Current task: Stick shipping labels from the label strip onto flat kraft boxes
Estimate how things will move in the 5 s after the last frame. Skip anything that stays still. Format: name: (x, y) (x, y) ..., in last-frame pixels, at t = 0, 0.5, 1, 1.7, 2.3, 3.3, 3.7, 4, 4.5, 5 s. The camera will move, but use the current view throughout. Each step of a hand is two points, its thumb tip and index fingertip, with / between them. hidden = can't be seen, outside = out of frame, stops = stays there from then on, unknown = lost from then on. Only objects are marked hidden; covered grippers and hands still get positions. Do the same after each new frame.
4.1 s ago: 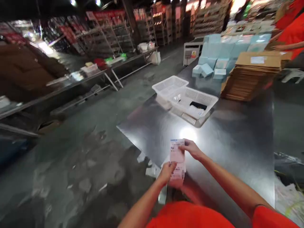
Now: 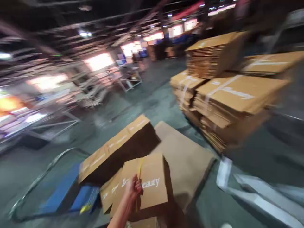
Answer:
bundle of flat kraft boxes: (145, 187) (283, 182) outside hidden hidden hidden hidden hidden hidden hidden
yellow plastic strap: (140, 168) (290, 161) outside hidden hidden hidden hidden hidden hidden hidden
left hand: (143, 171)/(137, 181) (299, 175)/(291, 173) outside unknown

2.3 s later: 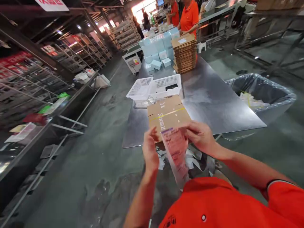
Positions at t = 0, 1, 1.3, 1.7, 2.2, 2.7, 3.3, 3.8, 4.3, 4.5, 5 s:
strip of shipping labels: (176, 151) (171, 127) (175, 132) (171, 136) (176, 126) (178, 124) (177, 124) (178, 124) (178, 123) (177, 124) (178, 121)
yellow plastic strap: (169, 113) (169, 113) (169, 113) (169, 113) (168, 118) (169, 119) (169, 118) (187, 113) (204, 109) (203, 110) (246, 48)
left hand: (153, 134)/(158, 126) (174, 137)/(157, 135) (167, 135)/(147, 138) (158, 136)/(154, 140) (171, 118)/(166, 121) (176, 115)/(173, 117) (175, 116)/(172, 119) (176, 115)/(174, 118) (176, 114)/(174, 117) (176, 115)/(172, 118) (179, 112)/(173, 116)
right hand: (181, 131)/(176, 133) (173, 117)/(169, 120) (171, 120)/(167, 124) (179, 118)/(173, 118) (188, 122)/(184, 118) (188, 118)/(185, 118) (195, 112)/(195, 113) unknown

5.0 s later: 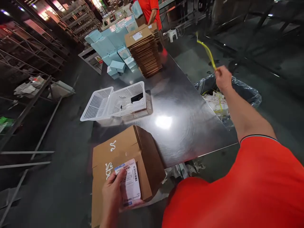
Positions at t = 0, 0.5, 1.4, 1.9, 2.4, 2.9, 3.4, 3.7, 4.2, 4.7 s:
strip of shipping labels: (129, 184) (130, 184) outside outside (100, 217) (122, 203) (144, 186) (147, 197) (138, 200) (146, 210)
flat kraft box: hidden hidden (102, 192) (102, 192) (102, 192) (123, 156) (179, 131) stops
white shipping label: hidden hidden (125, 166) (123, 163) (123, 163) (125, 153) (177, 139) (171, 146) stops
white shipping label: hidden hidden hidden hidden hidden hidden hidden hidden (129, 189) (118, 161)
left hand: (128, 169)/(125, 170) (127, 173)/(127, 171) outside outside outside/(106, 218) (121, 210)/(123, 199) (145, 195)/(149, 189) (148, 207)/(145, 189) (128, 198)/(133, 201) (135, 219)/(142, 215)
right hand: (218, 74)/(216, 74) (197, 100)/(195, 94) (114, 163)/(110, 153) unknown

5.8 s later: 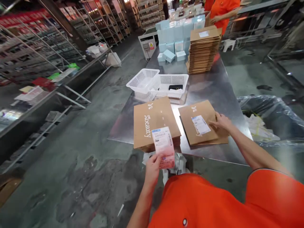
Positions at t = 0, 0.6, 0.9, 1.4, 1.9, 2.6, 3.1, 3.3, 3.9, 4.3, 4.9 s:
strip of shipping labels: (164, 147) (164, 159) (162, 153) (143, 150) (169, 150) (159, 153) (160, 156) (149, 162) (170, 148) (172, 151) (161, 154)
flat kraft box: (156, 121) (156, 121) (156, 121) (156, 121) (199, 124) (190, 128) (190, 128) (190, 128) (190, 128) hidden hidden
flat kraft box: hidden hidden hidden hidden (156, 121) (156, 121) (156, 121) (156, 121) (176, 119) (199, 125) (199, 125)
white shipping label: hidden (161, 148) (154, 124) (154, 124) (201, 127) (184, 130) (184, 130) (184, 130) (184, 130) hidden hidden
white shipping label: hidden hidden hidden hidden hidden (156, 148) (152, 125) (152, 125) (179, 121) (198, 130) (198, 130)
left hand: (164, 154)/(166, 153) (158, 145)/(157, 148) (161, 158)/(162, 160) (139, 148)/(142, 148) (168, 155)/(171, 157) (155, 148)/(152, 140) (161, 162)/(161, 162) (148, 165)/(150, 165) (165, 153)/(169, 151) (170, 157)/(172, 162) (158, 153)/(159, 155)
right hand: (207, 119)/(213, 111) (159, 144)/(162, 145) (153, 119)/(153, 115) (152, 140)/(148, 132) (211, 123)/(216, 117) (159, 144)/(167, 147) (153, 121)/(153, 116) (152, 117)/(150, 113) (188, 116)/(194, 108) (177, 129)/(172, 123) (154, 123)/(155, 122)

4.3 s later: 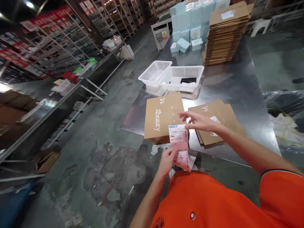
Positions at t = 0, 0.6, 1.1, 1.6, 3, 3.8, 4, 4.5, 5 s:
strip of shipping labels: (180, 146) (168, 147) (150, 141) (172, 143) (151, 149) (194, 148) (183, 149) (177, 145) (172, 153)
flat kraft box: (165, 115) (165, 115) (165, 115) (208, 113) (214, 121) (214, 121) (214, 121) hidden hidden
flat kraft box: hidden hidden hidden (165, 116) (165, 116) (165, 120) (178, 121) (210, 124) (210, 124)
white shipping label: hidden (164, 123) (163, 116) (210, 115) (212, 123) (212, 123) (212, 123) hidden hidden
white shipping label: hidden hidden hidden hidden (163, 118) (163, 122) (176, 122) (214, 125) (211, 126)
left hand: (177, 151)/(178, 156) (166, 147)/(166, 148) (146, 139)/(148, 140) (172, 148)/(175, 149) (145, 147)/(147, 146) (188, 152)/(191, 155) (182, 154)/(184, 156) (175, 149)/(175, 155) (165, 151)/(162, 140)
right hand: (186, 124)/(181, 118) (163, 117)/(164, 117) (157, 128)/(155, 120) (220, 114)/(226, 109) (159, 120)/(158, 113) (181, 123)/(184, 122) (192, 119)/(195, 118) (228, 118)/(233, 113) (169, 134)/(171, 135)

